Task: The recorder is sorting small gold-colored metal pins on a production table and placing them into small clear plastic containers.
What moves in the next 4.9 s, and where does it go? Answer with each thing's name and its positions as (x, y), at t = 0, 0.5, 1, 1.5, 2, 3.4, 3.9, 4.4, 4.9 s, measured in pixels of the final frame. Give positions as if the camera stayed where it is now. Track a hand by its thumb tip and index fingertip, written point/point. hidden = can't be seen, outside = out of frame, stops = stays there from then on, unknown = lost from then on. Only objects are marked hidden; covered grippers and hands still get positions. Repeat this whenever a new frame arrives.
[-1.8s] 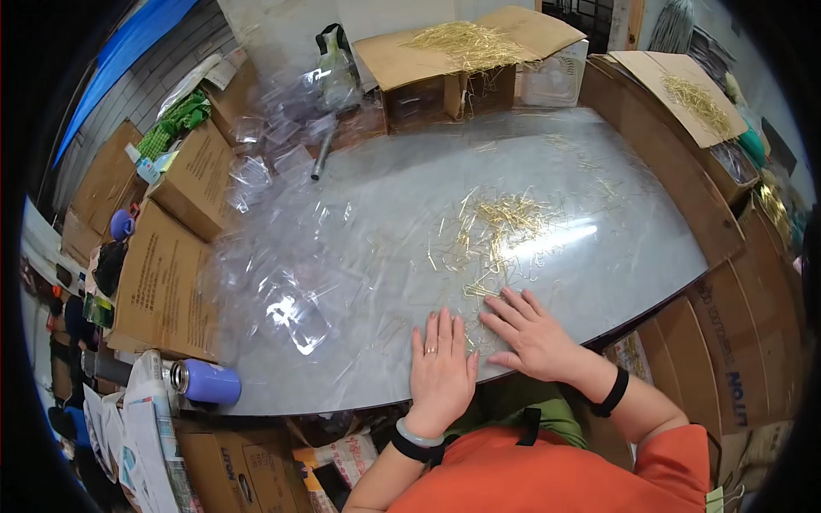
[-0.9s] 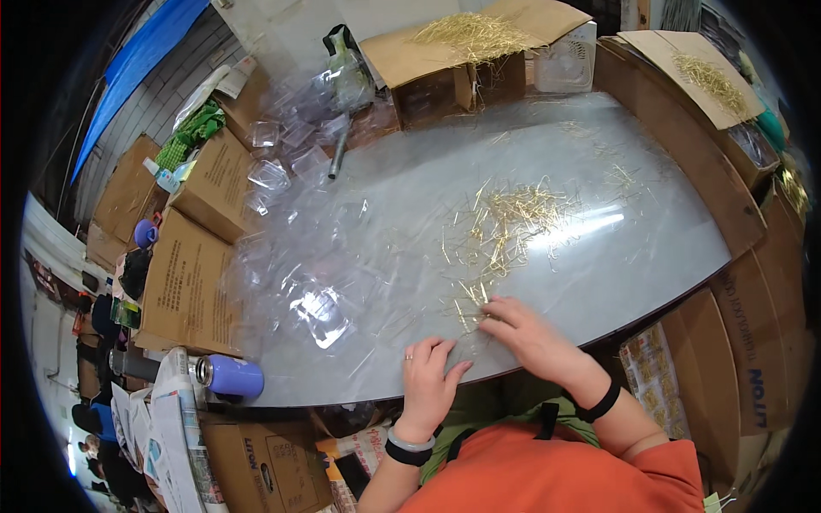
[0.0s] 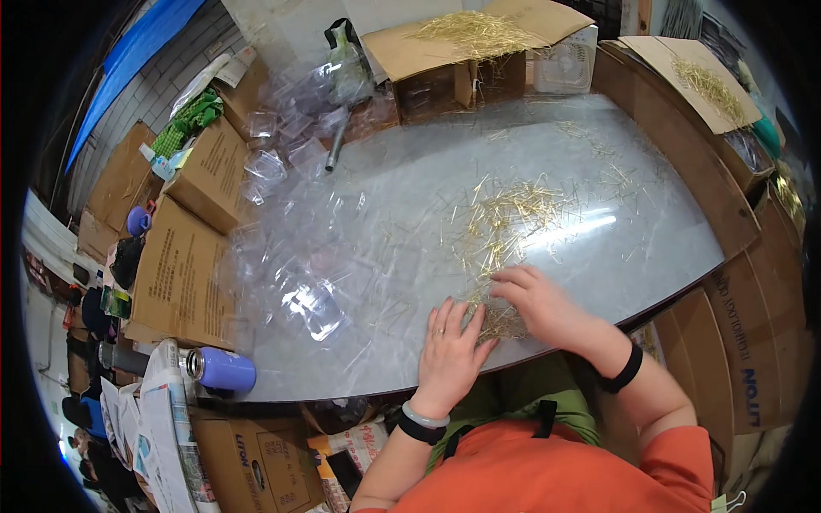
bunch of gold pins: (499, 321) (496, 318) (493, 317) (494, 321) hidden (499, 314) (498, 314) (488, 318) (476, 326)
left hand: (492, 342)/(482, 309) (492, 336)/(474, 304) stops
right hand: (512, 311)/(492, 293) (497, 272)/(490, 258) (515, 323)/(512, 286) (505, 286)/(496, 280) (516, 269)/(510, 259) (529, 315)/(515, 296) (538, 280)/(541, 275) (492, 372)/(509, 307) (477, 352)/(477, 294)

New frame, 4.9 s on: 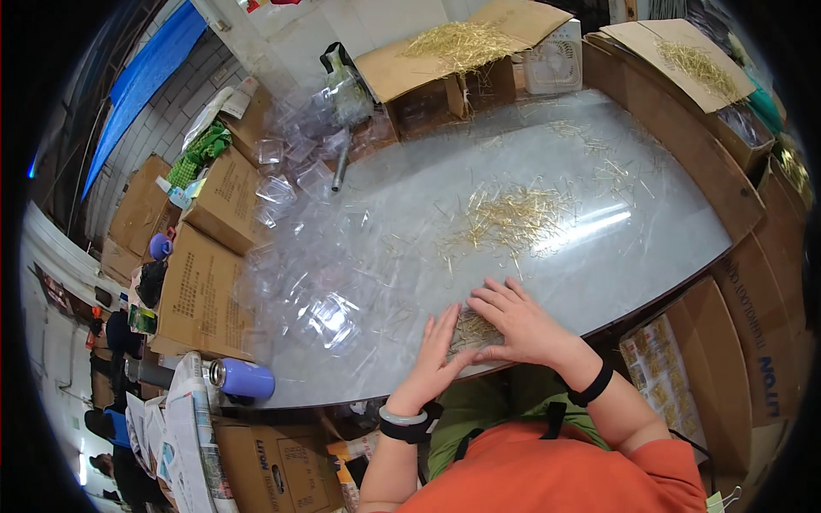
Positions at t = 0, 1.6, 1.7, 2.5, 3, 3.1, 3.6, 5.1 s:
bunch of gold pins: (475, 331) (471, 340) (469, 340) (478, 340) (502, 332) (501, 334) (494, 334) (481, 339)
left hand: (476, 353)/(456, 303) (453, 367)/(438, 350) (453, 365)/(440, 349) (482, 360)/(465, 323) (491, 351)/(489, 315) (492, 351)/(489, 317) (486, 352)/(479, 314) (479, 350)/(463, 305)
right hand: (477, 355)/(474, 300) (485, 362)/(475, 321) (482, 362)/(471, 321) (488, 355)/(468, 317) (532, 358)/(531, 306) (523, 367)/(525, 313) (506, 367)/(510, 306) (495, 351)/(482, 326)

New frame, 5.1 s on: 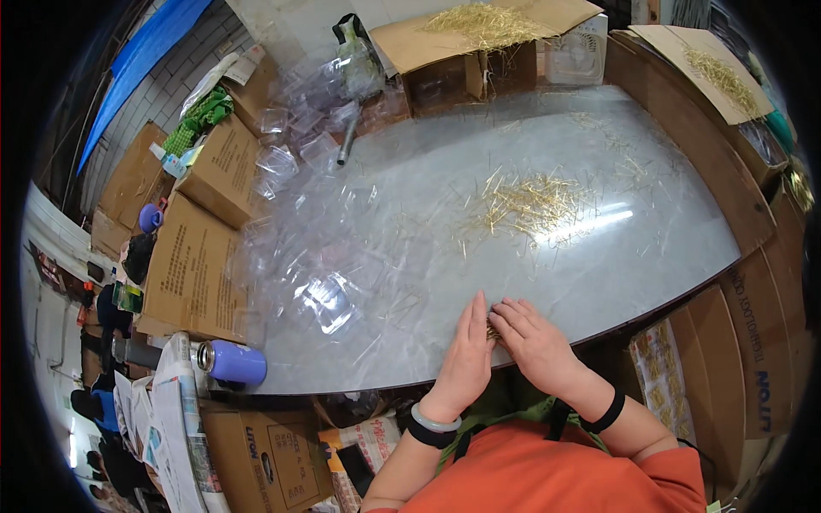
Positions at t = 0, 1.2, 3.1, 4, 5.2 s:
small clear plastic container: (404, 309) (404, 309) (475, 399) (485, 333) (491, 332)
bunch of gold pins: (493, 330) (496, 329) (470, 406) (483, 335) (490, 332)
left hand: (489, 342)/(477, 293) (445, 348)/(434, 334) (463, 412)/(468, 416) (477, 347)/(468, 319) unknown
right hand: (507, 344)/(495, 316) (520, 335)/(505, 309) (500, 406)/(483, 394) (504, 334)/(500, 309) (515, 330)/(516, 319)

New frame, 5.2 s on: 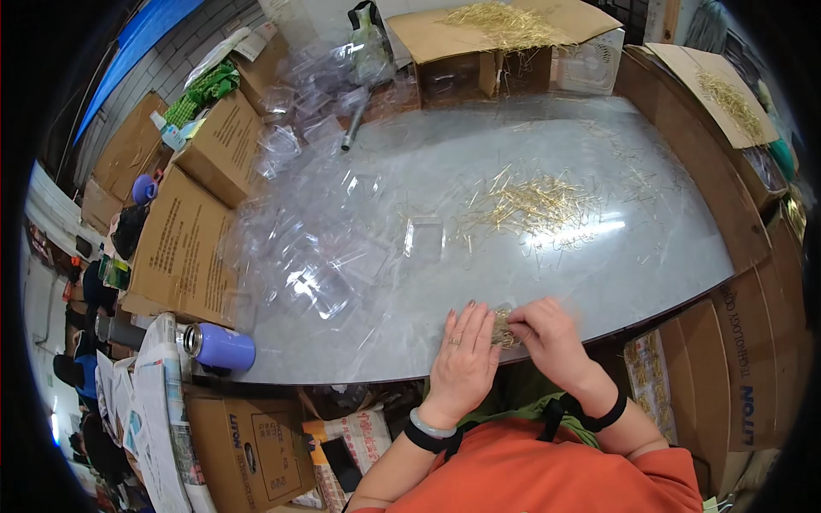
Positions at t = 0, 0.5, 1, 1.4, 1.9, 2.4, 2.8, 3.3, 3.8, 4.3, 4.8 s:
small clear plastic container: (498, 328) (499, 326) (499, 327) (491, 300) (495, 281) (496, 299) (476, 309) stops
bunch of gold pins: (500, 328) (501, 325) (500, 328) (496, 297) (501, 276) (502, 297) (481, 308) stops
bunch of gold pins: (634, 183) (634, 183) (634, 183) (634, 183) (624, 182) (628, 254) (572, 285) (558, 302) (537, 320) (533, 317) (520, 317)
right hand: (516, 328)/(517, 317) (514, 327)/(514, 316) (506, 333)/(505, 315) (624, 226)/(630, 190) (619, 191)/(620, 170) (621, 285)/(627, 258) (564, 296)/(566, 282) (575, 325)/(571, 290) (576, 284)/(565, 264) (565, 322)/(567, 292) (545, 306)/(538, 294)

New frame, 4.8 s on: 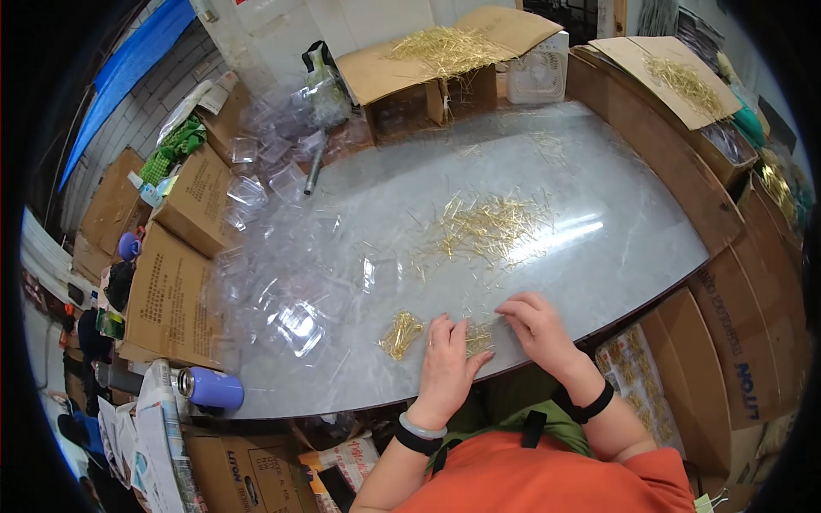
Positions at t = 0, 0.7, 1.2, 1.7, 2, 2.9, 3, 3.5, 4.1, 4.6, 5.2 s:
bunch of gold pins: (478, 337) (486, 340) (486, 343) (475, 346) (463, 347) (476, 344) (471, 344) (497, 337) (495, 336) (488, 338) (470, 343)
left hand: (487, 355)/(464, 321) (487, 355)/(481, 318) (489, 355)/(479, 316) (502, 377)/(456, 304) (466, 370)/(448, 321) (459, 367)/(444, 340) (466, 358)/(456, 329) (486, 355)/(482, 317) (470, 357)/(478, 323) (475, 357)/(478, 325) (476, 352)/(469, 342)
right hand: (506, 323)/(496, 312) (517, 333)/(506, 305) (505, 333)/(490, 320) (482, 360)/(475, 314) (483, 360)/(472, 335) (484, 354)/(475, 323) (485, 357)/(473, 326) (504, 349)/(508, 297) (501, 362)/(499, 303) (490, 353)/(490, 315) (495, 350)/(485, 326)

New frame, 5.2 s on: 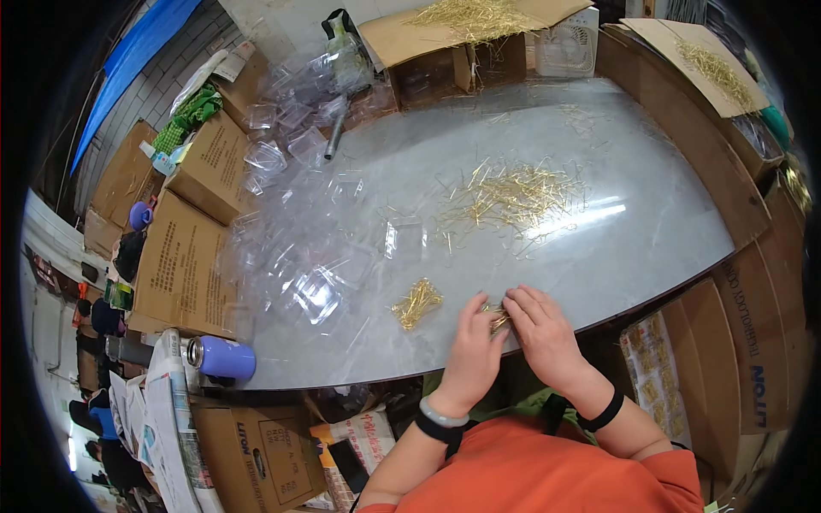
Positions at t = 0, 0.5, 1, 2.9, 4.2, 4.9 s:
small clear plastic container: (417, 304) (422, 301) (482, 399) (481, 332) (466, 333) (496, 321)
bunch of gold pins: (417, 304) (422, 301) (481, 400) (481, 332) (466, 333) (496, 321)
bunch of gold pins: (496, 317) (496, 317) (492, 320) (482, 332) (469, 331) (496, 321)
left hand: (500, 327)/(494, 315) (404, 318)/(407, 325) (461, 406)/(464, 412) (472, 343)/(473, 313) (476, 344)/(447, 308) (488, 342)/(483, 310)
right hand: (520, 326)/(511, 299) (523, 322)/(510, 299) (519, 326)/(505, 302) (496, 332)/(490, 318) (481, 317)/(481, 313) (503, 342)/(505, 300)

